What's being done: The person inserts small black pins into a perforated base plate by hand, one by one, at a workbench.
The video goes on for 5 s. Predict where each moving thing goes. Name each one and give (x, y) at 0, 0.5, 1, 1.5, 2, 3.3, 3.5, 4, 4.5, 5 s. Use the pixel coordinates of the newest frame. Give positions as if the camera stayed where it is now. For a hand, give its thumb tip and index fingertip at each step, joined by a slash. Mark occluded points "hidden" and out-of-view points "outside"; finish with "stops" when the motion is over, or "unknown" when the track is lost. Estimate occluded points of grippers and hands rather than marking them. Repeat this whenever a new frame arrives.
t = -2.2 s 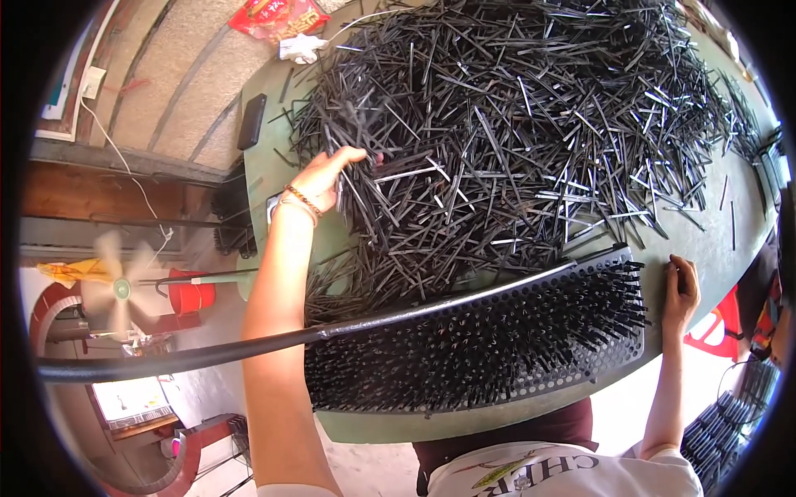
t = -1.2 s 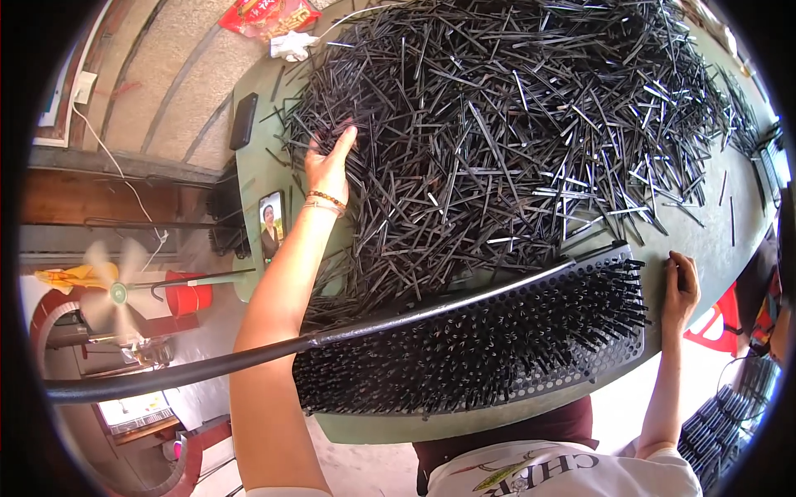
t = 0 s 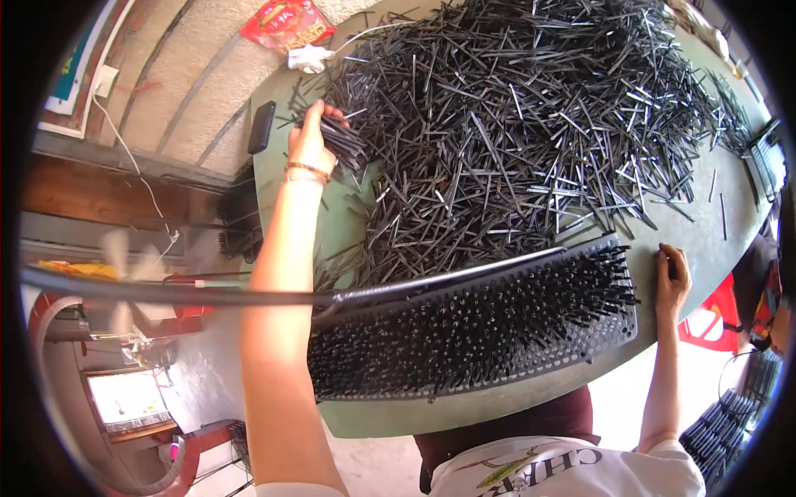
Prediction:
bundle of black pins: (333, 137) (239, 334) (507, 452) (517, 441) (515, 426) (511, 444) (511, 437) (437, 405) (435, 401) (509, 422)
black pin: hidden hidden hidden (538, 405) (532, 338) hidden hidden hidden hidden hidden
black pin: hidden hidden hidden hidden hidden (517, 414) (545, 368) (557, 331) hidden hidden
left hand: (318, 99)/(326, 108) (192, 281)/(208, 266) (530, 444)/(540, 428) (543, 438)/(552, 417) (531, 416)/(542, 388) (538, 442)/(548, 408) (534, 429)/(541, 409) (452, 387)/(420, 380) (450, 391)/(437, 379) (528, 428)/(536, 407)
right hand: (663, 255)/(662, 247) (678, 261)/(678, 249) (538, 396)/(517, 390) (549, 388)/(541, 378) (549, 333)/(544, 316) (525, 405)/(523, 395) (560, 367)/(553, 351) (564, 333)/(565, 320) (550, 339)/(552, 328) (526, 401)/(525, 393)

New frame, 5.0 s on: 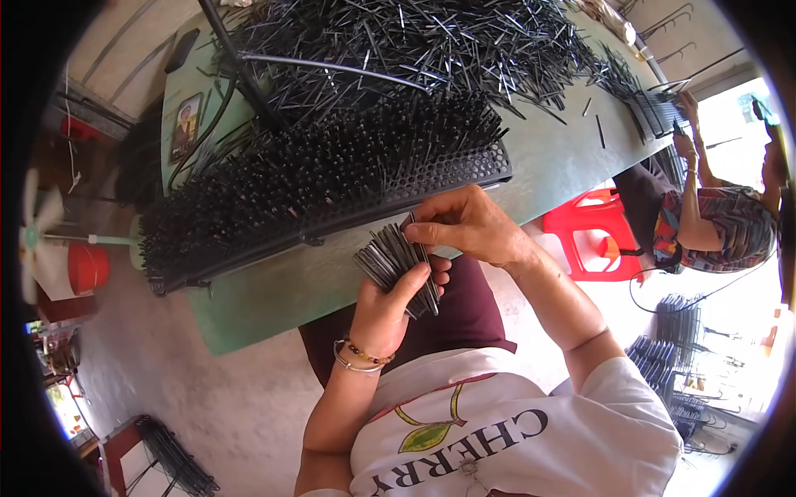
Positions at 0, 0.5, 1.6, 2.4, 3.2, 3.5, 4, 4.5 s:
bundle of black pins: (398, 265) (417, 250) (412, 241) (421, 243) (417, 245) (418, 244) (416, 245) (411, 259)
black pin: (418, 241) (435, 139) hidden hidden hidden hidden hidden hidden
black pin: hidden hidden (454, 218) (466, 131) (449, 141) hidden hidden hidden
black pin: hidden hidden hidden hidden hidden hidden (440, 221) (430, 157)
left hand: (421, 266)/(426, 246) (444, 248)/(444, 233) (436, 234)/(442, 223) (445, 244)/(446, 232) (444, 247)/(444, 233) (444, 245)/(444, 232) (444, 245)/(442, 233) (433, 249)/(434, 238)
right hand: (412, 232)/(410, 234) (446, 136)/(450, 111) (464, 177)/(456, 171) (471, 124)/(480, 111) (455, 144)/(460, 129) (460, 144)/(463, 130) (436, 213)/(436, 208) (440, 151)/(440, 135)

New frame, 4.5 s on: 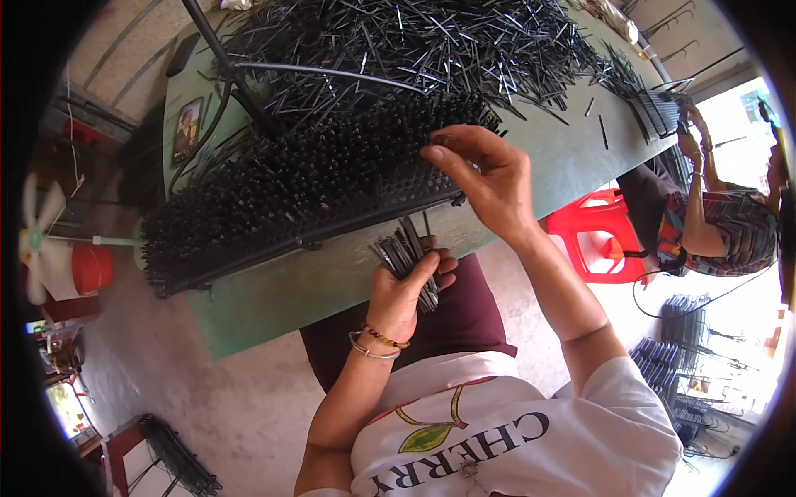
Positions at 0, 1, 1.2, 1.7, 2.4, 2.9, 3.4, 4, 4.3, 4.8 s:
black pin: hidden hidden (440, 244) (420, 151) hidden hidden hidden hidden hidden hidden
black pin: hidden hidden hidden hidden hidden (421, 241) (399, 167) (390, 167) hidden hidden
right hand: (435, 155)/(435, 139) (422, 220)/(427, 218) (432, 217)/(435, 221) (427, 153)/(429, 134) (429, 176)/(430, 155) (421, 223)/(420, 216) (409, 162)/(407, 147) (401, 170)/(395, 147) (401, 180)/(393, 154) (397, 189)/(391, 173)

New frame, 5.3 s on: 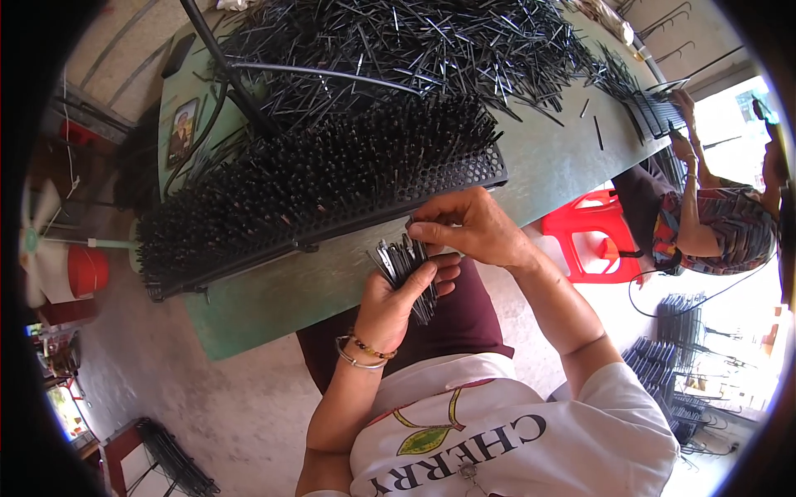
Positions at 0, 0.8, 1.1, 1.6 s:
black pin: (414, 244) (439, 177) (415, 161) hidden
right hand: (416, 229)/(415, 224) (444, 169)/(437, 161) (423, 158)/(422, 138) (409, 178)/(406, 160)

